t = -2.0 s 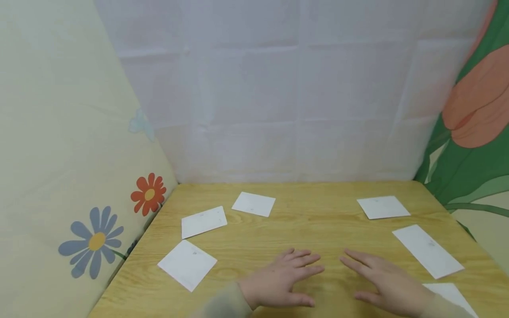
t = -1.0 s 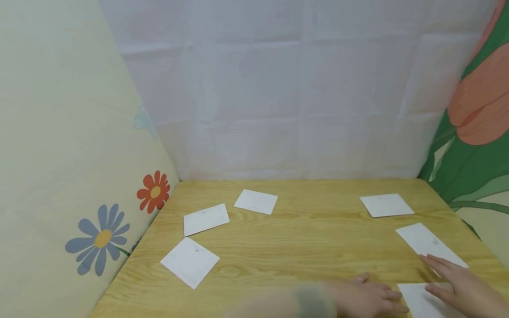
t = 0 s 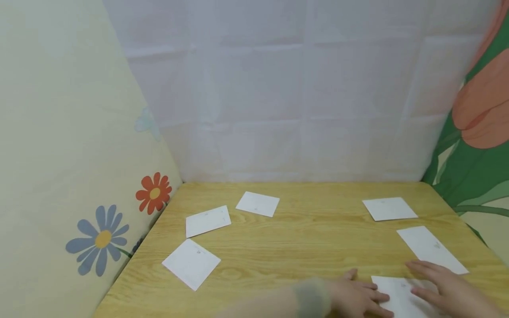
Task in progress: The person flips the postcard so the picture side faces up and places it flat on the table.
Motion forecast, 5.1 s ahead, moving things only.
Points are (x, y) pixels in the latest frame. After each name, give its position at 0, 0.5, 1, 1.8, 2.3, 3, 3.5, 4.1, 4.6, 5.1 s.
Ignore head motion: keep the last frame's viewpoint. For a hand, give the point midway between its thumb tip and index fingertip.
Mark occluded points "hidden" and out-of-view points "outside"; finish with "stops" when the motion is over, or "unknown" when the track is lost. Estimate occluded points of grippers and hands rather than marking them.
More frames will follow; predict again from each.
postcard with red front and white back: (406, 298) (383, 293) (357, 282) (329, 278) (313, 273) (302, 271) stops
left hand: (369, 317) (339, 306) (316, 296) (287, 288) (273, 283) (263, 281) (262, 281) (266, 257) stops
right hand: (387, 276) (371, 278) (358, 287) (329, 280) (315, 277) (306, 276) (304, 275) (304, 275) (304, 268) (301, 260)

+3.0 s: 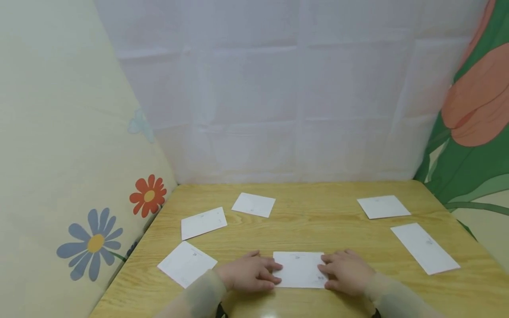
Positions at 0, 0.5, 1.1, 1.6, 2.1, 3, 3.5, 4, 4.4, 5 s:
postcard with red front and white back: (301, 269) (298, 269) (297, 269) (297, 269) (297, 269) (298, 270) (298, 268) (298, 258) (300, 244) (301, 248)
left hand: (261, 282) (259, 282) (262, 258) (262, 260) (262, 259) (261, 259) (263, 257) (264, 243) (265, 232) (262, 245)
right hand: (303, 275) (301, 275) (301, 274) (300, 267) (298, 259) (298, 258) (298, 253) (300, 243) (303, 232) (305, 244)

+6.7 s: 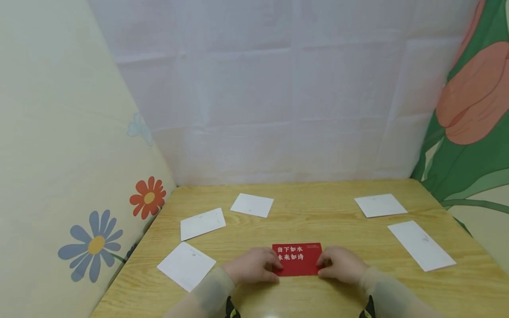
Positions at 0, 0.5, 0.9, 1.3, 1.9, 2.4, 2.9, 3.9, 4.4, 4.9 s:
postcard with red front and white back: (298, 259) (302, 254) (306, 250) (308, 240) (313, 220) (316, 210) (316, 205) stops
white postcard with black calligraphy: (187, 266) (187, 266) (187, 266) (187, 266) (187, 266) (187, 266) (187, 266) (242, 265) (266, 266) (286, 266)
left hand: (265, 272) (272, 273) (277, 270) (278, 270) (265, 277) (215, 268) (176, 274) (230, 283) (256, 285) (277, 285)
right hand: (300, 269) (287, 272) (285, 273) (287, 260) (292, 237) (294, 223) (297, 217) (298, 215) (298, 214) (298, 218)

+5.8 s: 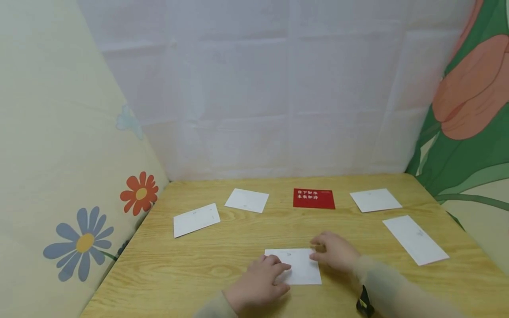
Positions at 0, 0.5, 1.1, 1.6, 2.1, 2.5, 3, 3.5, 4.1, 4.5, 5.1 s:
white postcard with black calligraphy: (292, 266) (291, 266) (292, 266) (292, 266) (292, 267) (293, 268) (293, 268) (292, 265) (290, 258) (290, 248) (290, 246)
left hand: (274, 275) (257, 258) (254, 255) (255, 257) (255, 257) (256, 259) (256, 260) (255, 253) (253, 242) (252, 234) (251, 238)
right hand: (292, 248) (294, 251) (294, 252) (295, 252) (295, 253) (295, 253) (293, 252) (293, 248) (293, 240) (293, 232) (296, 238)

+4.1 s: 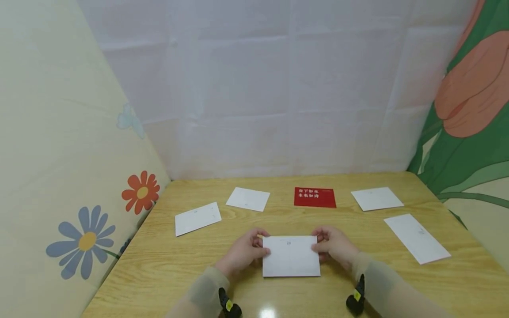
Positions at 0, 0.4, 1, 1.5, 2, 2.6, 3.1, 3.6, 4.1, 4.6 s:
white postcard with black calligraphy: (291, 256) (290, 246) (291, 245) (291, 259) (291, 263) (291, 263) (291, 264) (286, 263) (274, 264) (274, 264)
left hand: (254, 241) (253, 233) (252, 237) (253, 268) (254, 280) (254, 278) (258, 261) (258, 258) (263, 258) (269, 266)
right hand: (294, 238) (294, 231) (297, 236) (299, 267) (299, 276) (294, 264) (294, 260) (293, 274) (284, 292) (277, 299)

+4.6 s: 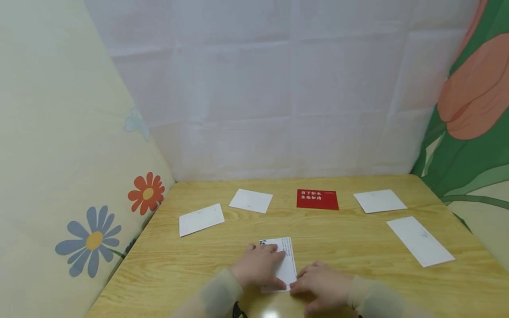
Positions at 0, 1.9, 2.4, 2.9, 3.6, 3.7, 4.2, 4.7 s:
white postcard with black calligraphy: (276, 264) (215, 265) (198, 262) stops
white postcard: (420, 241) (420, 241) (419, 242) (395, 246) (360, 253) (352, 253) (318, 258) (300, 263)
left hand: (271, 267) (209, 269) (192, 265) (191, 265) (192, 266) (194, 265) (233, 257) (261, 255)
right hand: (278, 299) (403, 239) (401, 247) unknown

